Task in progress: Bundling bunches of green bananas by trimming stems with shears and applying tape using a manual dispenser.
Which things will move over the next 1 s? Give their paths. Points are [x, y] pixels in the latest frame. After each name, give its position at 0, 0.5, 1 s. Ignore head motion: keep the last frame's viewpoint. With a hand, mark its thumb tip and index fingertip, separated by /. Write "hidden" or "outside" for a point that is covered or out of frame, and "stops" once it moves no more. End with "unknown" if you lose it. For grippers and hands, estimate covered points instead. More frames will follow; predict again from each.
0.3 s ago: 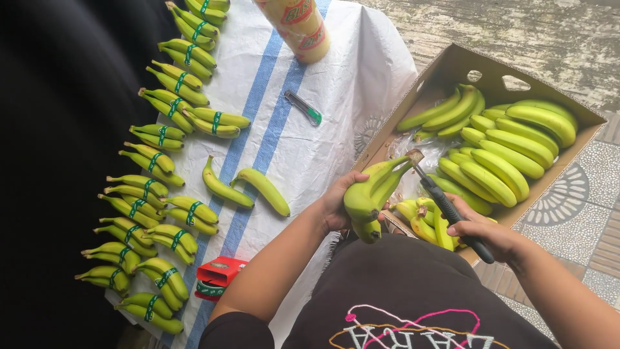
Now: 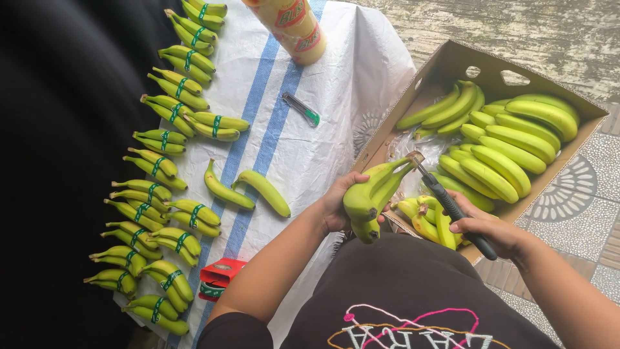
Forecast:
black-handled shears: [449, 206] [462, 215] [453, 216]
left hand: [369, 179]/[390, 193] [375, 189]/[399, 214] [364, 187]/[393, 199]
right hand: [454, 228]/[436, 194] [460, 235]/[446, 209] [455, 241]/[439, 222]

